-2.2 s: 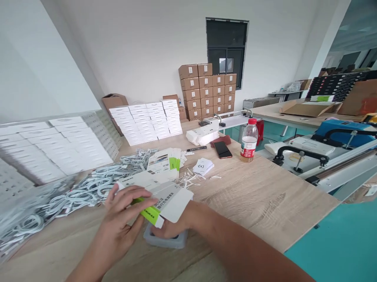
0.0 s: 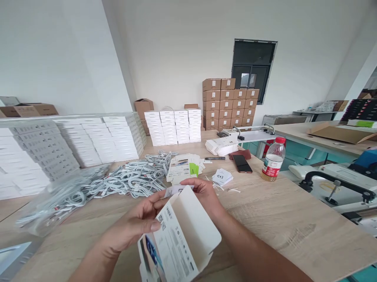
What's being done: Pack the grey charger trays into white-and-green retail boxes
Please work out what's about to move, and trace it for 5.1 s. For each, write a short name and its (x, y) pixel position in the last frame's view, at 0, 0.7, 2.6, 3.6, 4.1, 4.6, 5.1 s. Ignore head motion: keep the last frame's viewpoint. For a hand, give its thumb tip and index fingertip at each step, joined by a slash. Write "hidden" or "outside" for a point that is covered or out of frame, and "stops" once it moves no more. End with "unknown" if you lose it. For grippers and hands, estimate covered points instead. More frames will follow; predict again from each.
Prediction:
white-and-green retail box: (174, 239) (145, 190) (120, 239) (148, 238) (155, 219) (166, 210) (154, 236)
grey charger tray: (192, 226) (192, 226) (184, 226) (184, 192) hidden hidden hidden
small white instruction card: (176, 191) (184, 176) (160, 195) hidden hidden hidden hidden
left hand: (160, 224)/(175, 189) (137, 191)/(137, 176) (129, 205)/(138, 193) (152, 207)/(161, 190) (149, 201)/(154, 182) (153, 193)/(150, 173) (153, 196)/(158, 188)
right hand: (180, 191)/(181, 185) (199, 176)/(192, 179) (196, 231)/(183, 195) (192, 198)/(193, 172) (188, 180)/(187, 173) (185, 186)/(185, 169) (181, 188)/(181, 181)

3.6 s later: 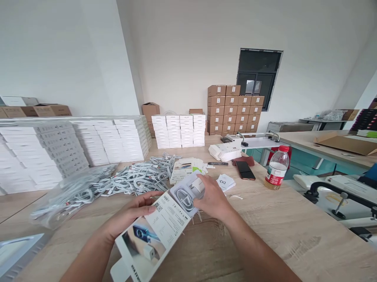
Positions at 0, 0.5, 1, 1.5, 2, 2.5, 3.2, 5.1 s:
white-and-green retail box: (152, 237) (159, 219) (169, 210) (156, 235) (159, 240) (159, 241) (152, 237) hidden
left hand: (157, 206)/(166, 191) (155, 200)/(160, 183) (159, 194)/(156, 174) (159, 196)/(164, 189) (165, 205)/(171, 197) (167, 206)/(170, 188) (159, 197)/(162, 190) unknown
right hand: (195, 201)/(197, 175) (192, 183)/(191, 176) (189, 189)/(190, 172) (185, 190)/(185, 183) (186, 192)/(187, 200) (178, 203)/(183, 205) (184, 195)/(175, 195) unknown

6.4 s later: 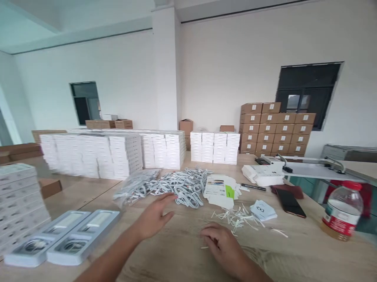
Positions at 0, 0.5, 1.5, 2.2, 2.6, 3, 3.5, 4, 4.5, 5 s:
white-and-green retail box: (220, 190) (220, 190) (204, 240) (212, 260) (211, 263) (215, 260) (217, 259) (218, 264) stops
left hand: (172, 209)/(178, 197) (203, 210)/(206, 210) (200, 210)/(206, 211) (218, 230)/(223, 226) (224, 235)/(222, 232) (225, 231)/(223, 230) (224, 227)/(222, 224) (225, 236)/(225, 233) (226, 243)/(225, 240) (221, 249)/(224, 245)
right hand: (208, 237)/(198, 238) (227, 213)/(222, 208) (227, 231)/(220, 223) (234, 237)/(234, 234) (233, 243)/(236, 241) (231, 237)/(229, 240) (234, 220)/(236, 225) (249, 209)/(242, 206) (259, 210)/(254, 201) (240, 195)/(238, 194)

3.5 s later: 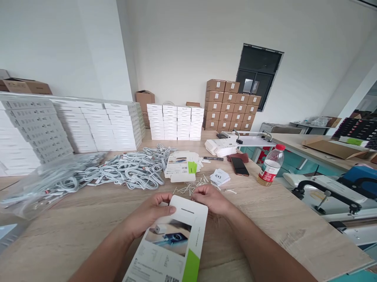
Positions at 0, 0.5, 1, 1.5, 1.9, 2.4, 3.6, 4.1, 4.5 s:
white-and-green retail box: (171, 244) (172, 247) (174, 249) (178, 244) (183, 241) (175, 255) (173, 258) stops
small white hang tab: hidden hidden hidden hidden hidden hidden hidden (204, 191) (187, 197)
left hand: (179, 209)/(178, 205) (180, 217)/(181, 213) (181, 224)/(181, 220) (176, 230)/(180, 224) (175, 233)/(179, 226) (175, 232)/(179, 226) (176, 229)/(179, 225) (176, 227)/(186, 214) (183, 222)/(182, 226)
right hand: (191, 197)/(192, 202) (206, 182)/(200, 181) (214, 181)/(211, 174) (199, 171)/(197, 170) (193, 175)/(195, 172) (199, 191)/(194, 192) (197, 196)/(200, 196) (201, 185)/(201, 181) (188, 192)/(188, 184)

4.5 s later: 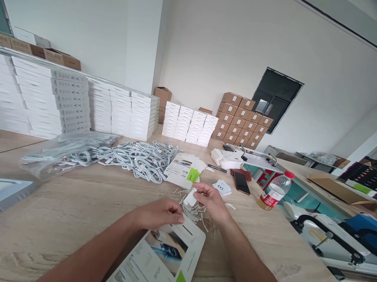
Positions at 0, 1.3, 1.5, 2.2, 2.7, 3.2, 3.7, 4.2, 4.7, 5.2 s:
white-and-green retail box: (162, 253) (157, 253) (157, 250) (158, 243) (165, 239) (168, 234) stops
small white hang tab: (191, 197) (184, 205) (183, 207) (181, 197) (190, 192) (180, 193) (179, 190) (182, 189) (185, 191) (185, 191)
left hand: (184, 221)/(181, 225) (182, 209)/(179, 220) (181, 206)/(177, 218) (179, 197)/(175, 207) (178, 199)/(178, 200) (177, 194)/(176, 194) (177, 187)/(174, 192) (178, 189)/(176, 192) (182, 197)/(179, 193) (182, 196)/(179, 194)
right hand: (194, 194)/(193, 185) (183, 204)/(178, 215) (191, 199)/(185, 203) (202, 193)/(200, 201) (195, 191)/(192, 191) (191, 195)/(186, 198) (189, 198)/(184, 201) (192, 195)/(188, 195) (190, 203)/(190, 186) (191, 198)/(189, 186)

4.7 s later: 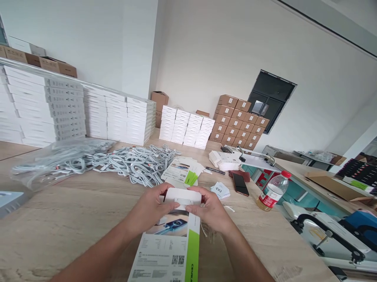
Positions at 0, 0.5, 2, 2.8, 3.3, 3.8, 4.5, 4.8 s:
white-and-green retail box: (167, 241) (166, 241) (165, 222) (166, 211) (169, 205) (177, 209) (166, 232) (164, 232)
left hand: (179, 202)/(176, 198) (179, 201)/(176, 199) (160, 178)/(190, 192) (163, 181)/(184, 188) (173, 185)/(171, 188) (172, 185)/(168, 169) (173, 189)/(174, 186) (174, 191)/(176, 188)
right hand: (187, 208)/(188, 190) (188, 203)/(186, 191) (198, 188)/(200, 181) (191, 198)/(178, 202) (184, 200)/(175, 200) (196, 188)/(199, 173) (196, 189)/(193, 185) (195, 193)/(193, 192)

